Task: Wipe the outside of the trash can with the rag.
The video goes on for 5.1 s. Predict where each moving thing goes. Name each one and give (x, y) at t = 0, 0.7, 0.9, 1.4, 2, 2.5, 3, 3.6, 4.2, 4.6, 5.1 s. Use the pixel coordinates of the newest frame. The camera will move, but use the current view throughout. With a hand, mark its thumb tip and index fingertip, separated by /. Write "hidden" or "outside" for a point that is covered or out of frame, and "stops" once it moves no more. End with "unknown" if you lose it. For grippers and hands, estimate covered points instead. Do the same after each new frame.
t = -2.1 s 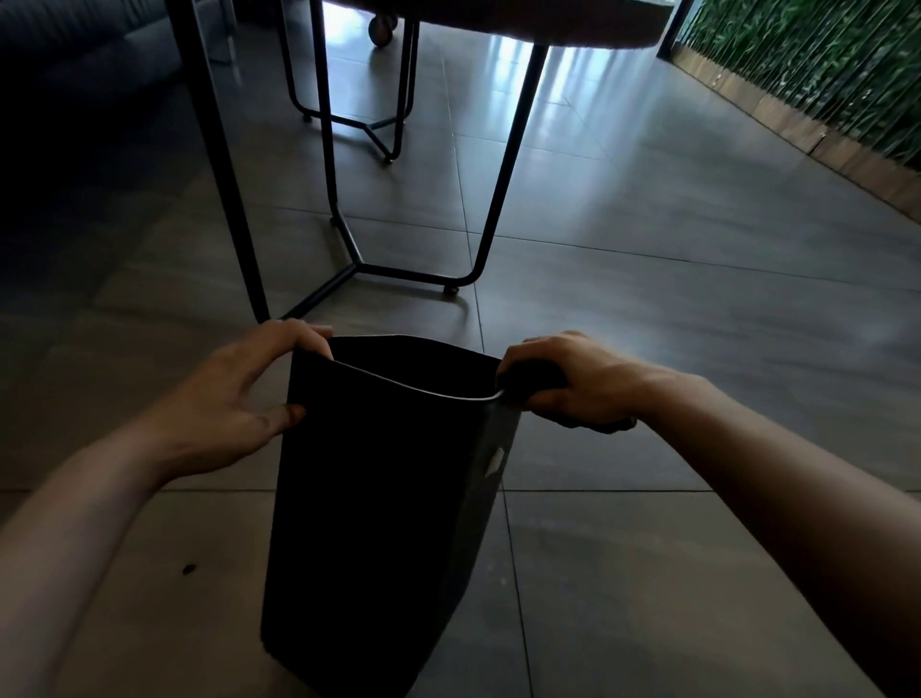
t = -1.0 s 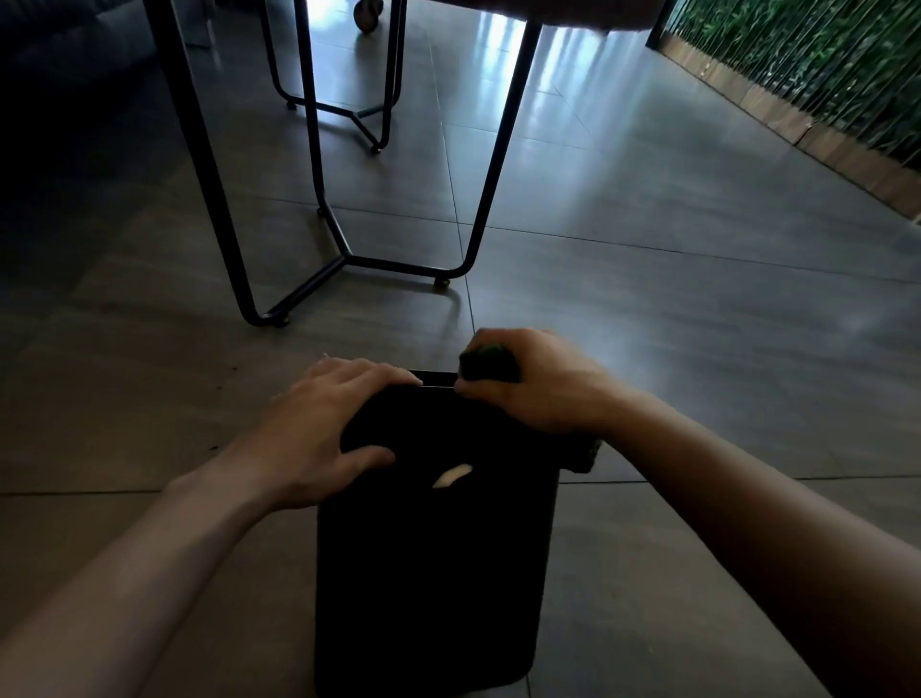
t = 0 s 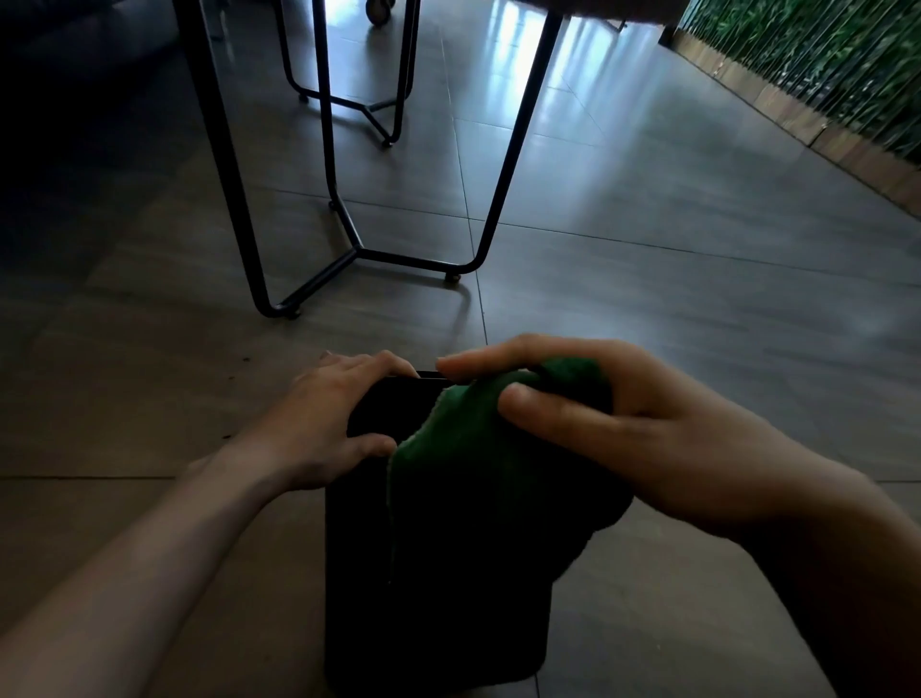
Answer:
black trash can: (437, 535) (443, 531) (442, 529) (451, 529) (453, 516) (460, 512) (460, 515) (469, 520) (478, 518) (485, 517) (492, 517)
green rag: (497, 453) (472, 448) (461, 463) (467, 389) (480, 407) (524, 401) (535, 403) (511, 399) (453, 414) (525, 405) (538, 410)
left hand: (401, 437)/(415, 381) (399, 445)/(418, 376) (399, 443)/(419, 375) (397, 443)/(424, 377) (403, 436)/(428, 374) (400, 432)/(428, 366) (393, 440)/(431, 368) (402, 439)/(447, 374) (392, 435)/(451, 383) (421, 448)/(460, 380) (426, 454)/(465, 383)
right hand: (509, 396)/(448, 368) (459, 469)/(485, 434) (429, 590)/(450, 467) (446, 431)/(465, 367) (456, 458)/(460, 403) (495, 434)/(510, 385) (512, 441)/(529, 388) (474, 439)/(489, 384) (419, 487)/(421, 428) (502, 443)/(512, 386) (513, 451)/(524, 395)

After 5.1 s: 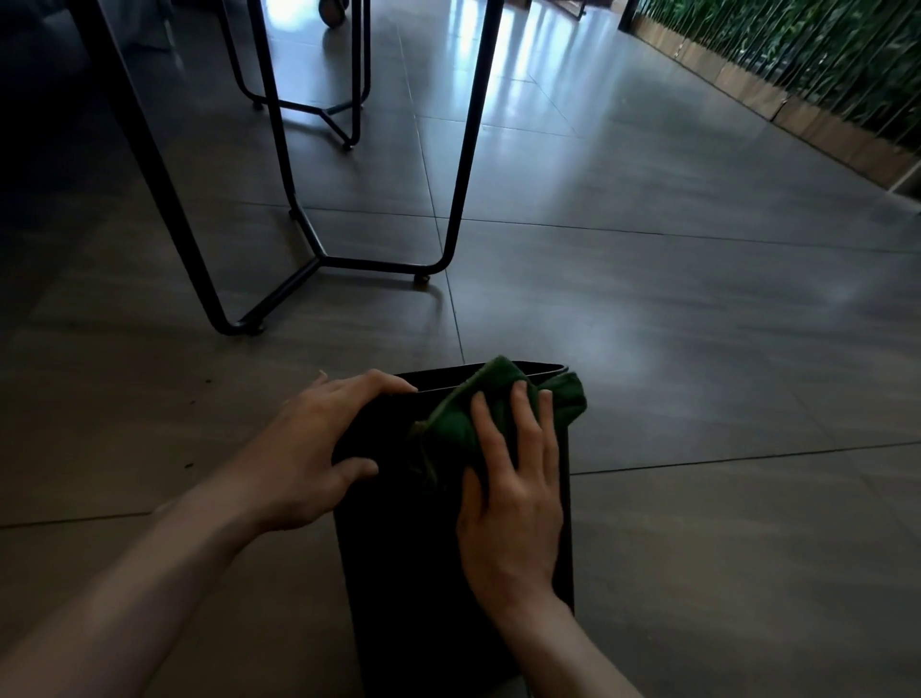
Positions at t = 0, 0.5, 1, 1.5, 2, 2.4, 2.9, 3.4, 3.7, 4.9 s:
black trash can: (450, 530) (458, 530) (468, 530) (442, 492) (440, 489) (439, 489) (440, 487) (448, 486) (452, 485) (469, 472)
green rag: (497, 410) (465, 454) (463, 440) (504, 408) (501, 435) (502, 395) (455, 438) (457, 407) (463, 480) (466, 559)
left hand: (378, 468)/(413, 389) (381, 472)/(422, 394) (383, 469)/(430, 395) (357, 437)/(400, 357) (359, 429)/(403, 349) (359, 434)/(404, 354) (355, 431)/(402, 353) (353, 430)/(409, 363) (362, 433)/(411, 361) (377, 425)/(428, 358)
right hand: (473, 455)/(481, 396) (448, 517)/(442, 460) (447, 498)/(442, 444) (502, 446)/(502, 389) (497, 439)/(498, 409) (491, 376)/(545, 367) (390, 524)/(373, 469) (404, 474)/(393, 415) (419, 550)/(399, 527) (430, 617)/(389, 602)

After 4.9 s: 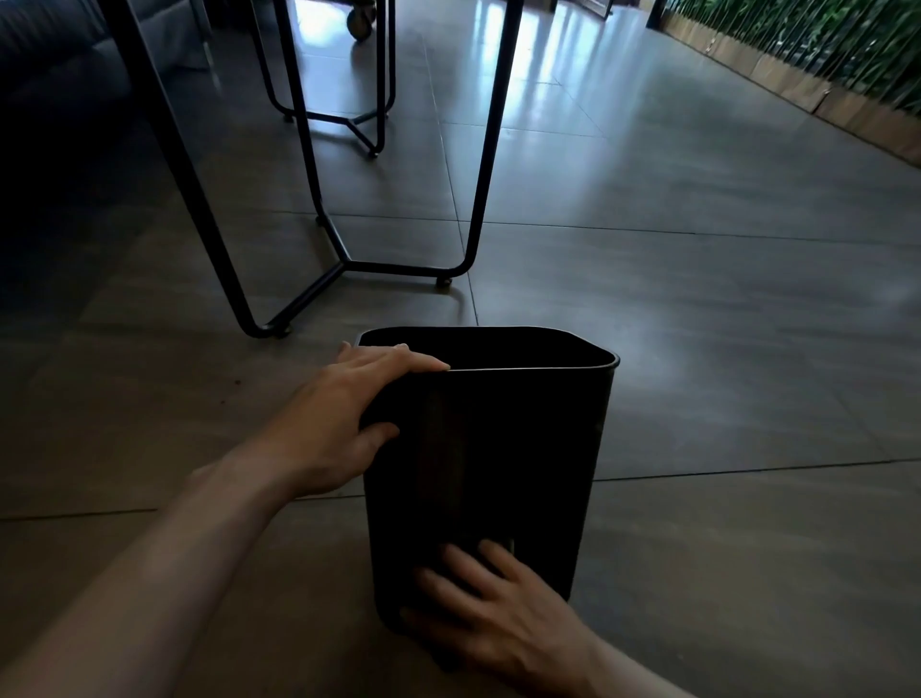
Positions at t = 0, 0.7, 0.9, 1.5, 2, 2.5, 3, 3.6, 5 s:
green rag: (482, 564) (512, 428) (570, 375) (559, 355) (601, 489) (593, 413) (542, 480) (476, 495) (468, 541)
left hand: (392, 425)/(442, 359) (407, 373)/(439, 350) (395, 367)/(432, 352) (393, 363)/(430, 353) (395, 359)/(432, 350) (399, 366)/(438, 355) (394, 360)/(433, 349) (394, 364)/(434, 355) (405, 357)/(441, 350)
right hand: (446, 622)/(404, 605) (512, 461)/(500, 411) (547, 395)/(575, 343) (525, 379)/(560, 322) (602, 526)/(585, 447) (598, 402)/(617, 373) (514, 525)/(490, 481) (463, 555)/(428, 527) (474, 566)/(440, 557)

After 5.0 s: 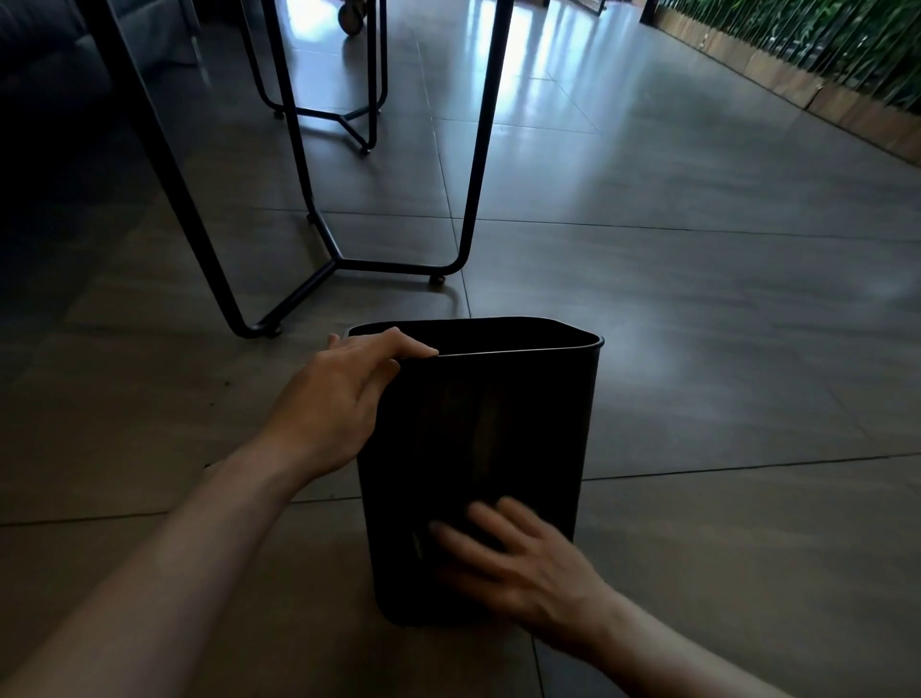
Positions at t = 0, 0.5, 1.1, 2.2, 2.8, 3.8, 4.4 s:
black trash can: (472, 466) (473, 466) (478, 472) (488, 483) (452, 527) (442, 570) (429, 540)
green rag: (460, 544) (502, 525) (549, 477) (608, 490) (636, 411) (498, 384) (516, 335)
left hand: (394, 358)/(431, 350) (387, 358)/(426, 348) (389, 357)/(428, 347) (405, 368)/(446, 361) (373, 378)/(410, 382) (434, 434)/(440, 349) (409, 425)/(389, 332)
right hand: (467, 569)/(432, 560) (520, 556)/(485, 540) (551, 503)/(541, 471) (621, 507)/(602, 478) (621, 426)/(592, 409) (451, 399)/(461, 386) (472, 315)/(510, 262)

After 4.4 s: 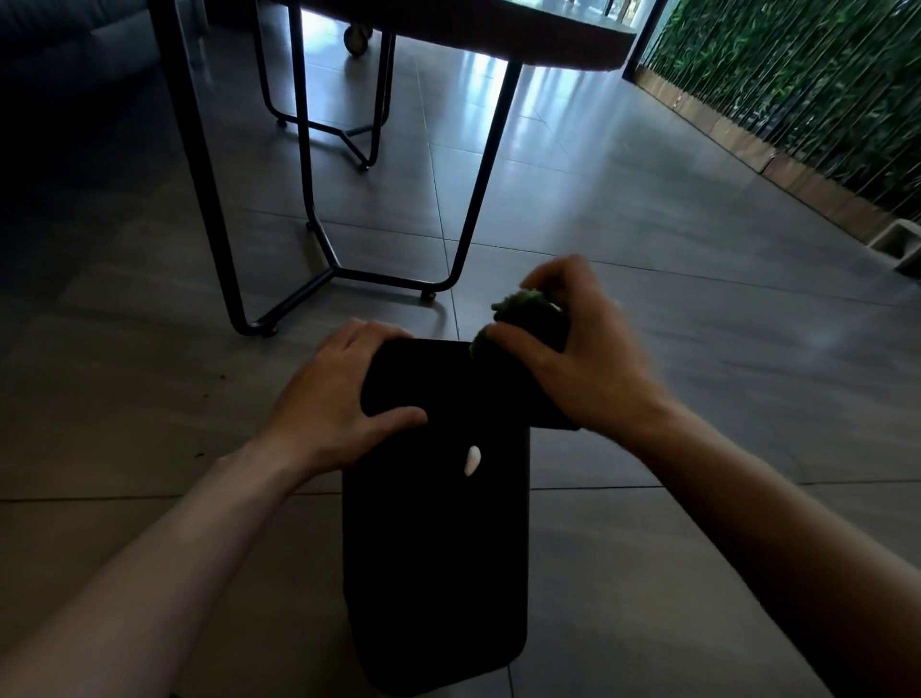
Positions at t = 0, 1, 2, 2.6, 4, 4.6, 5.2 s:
green rag: (524, 345) (467, 413) (496, 533) (451, 489) (456, 545) (465, 396) (480, 385)
left hand: (425, 416)/(411, 337) (422, 407)/(409, 338) (417, 412)/(426, 327) (420, 417)/(435, 334) stops
right hand: (490, 327)/(523, 288) (488, 439)/(477, 377) (477, 542)/(485, 491) (430, 503)/(476, 485) (477, 580)/(441, 563) (490, 448)/(463, 389) (506, 435)/(486, 364)

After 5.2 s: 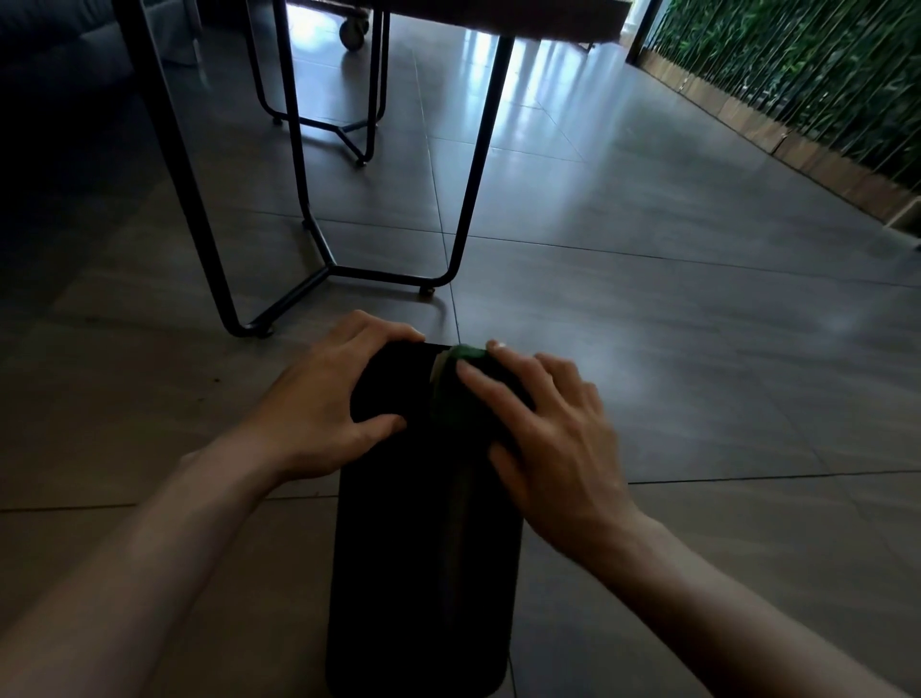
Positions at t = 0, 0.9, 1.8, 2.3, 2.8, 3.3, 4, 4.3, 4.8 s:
green rag: (468, 384) (445, 436) (443, 600) (442, 556) (440, 569) (438, 498) (498, 451) (484, 411) (448, 495)
right hand: (497, 436)/(473, 362) (450, 480)/(431, 412) (436, 624)/(394, 609) (433, 578)/(401, 554) (429, 589)/(396, 566) (445, 526)/(427, 483) (486, 464)/(532, 410) (482, 393)/(512, 374) (431, 545)/(411, 498)

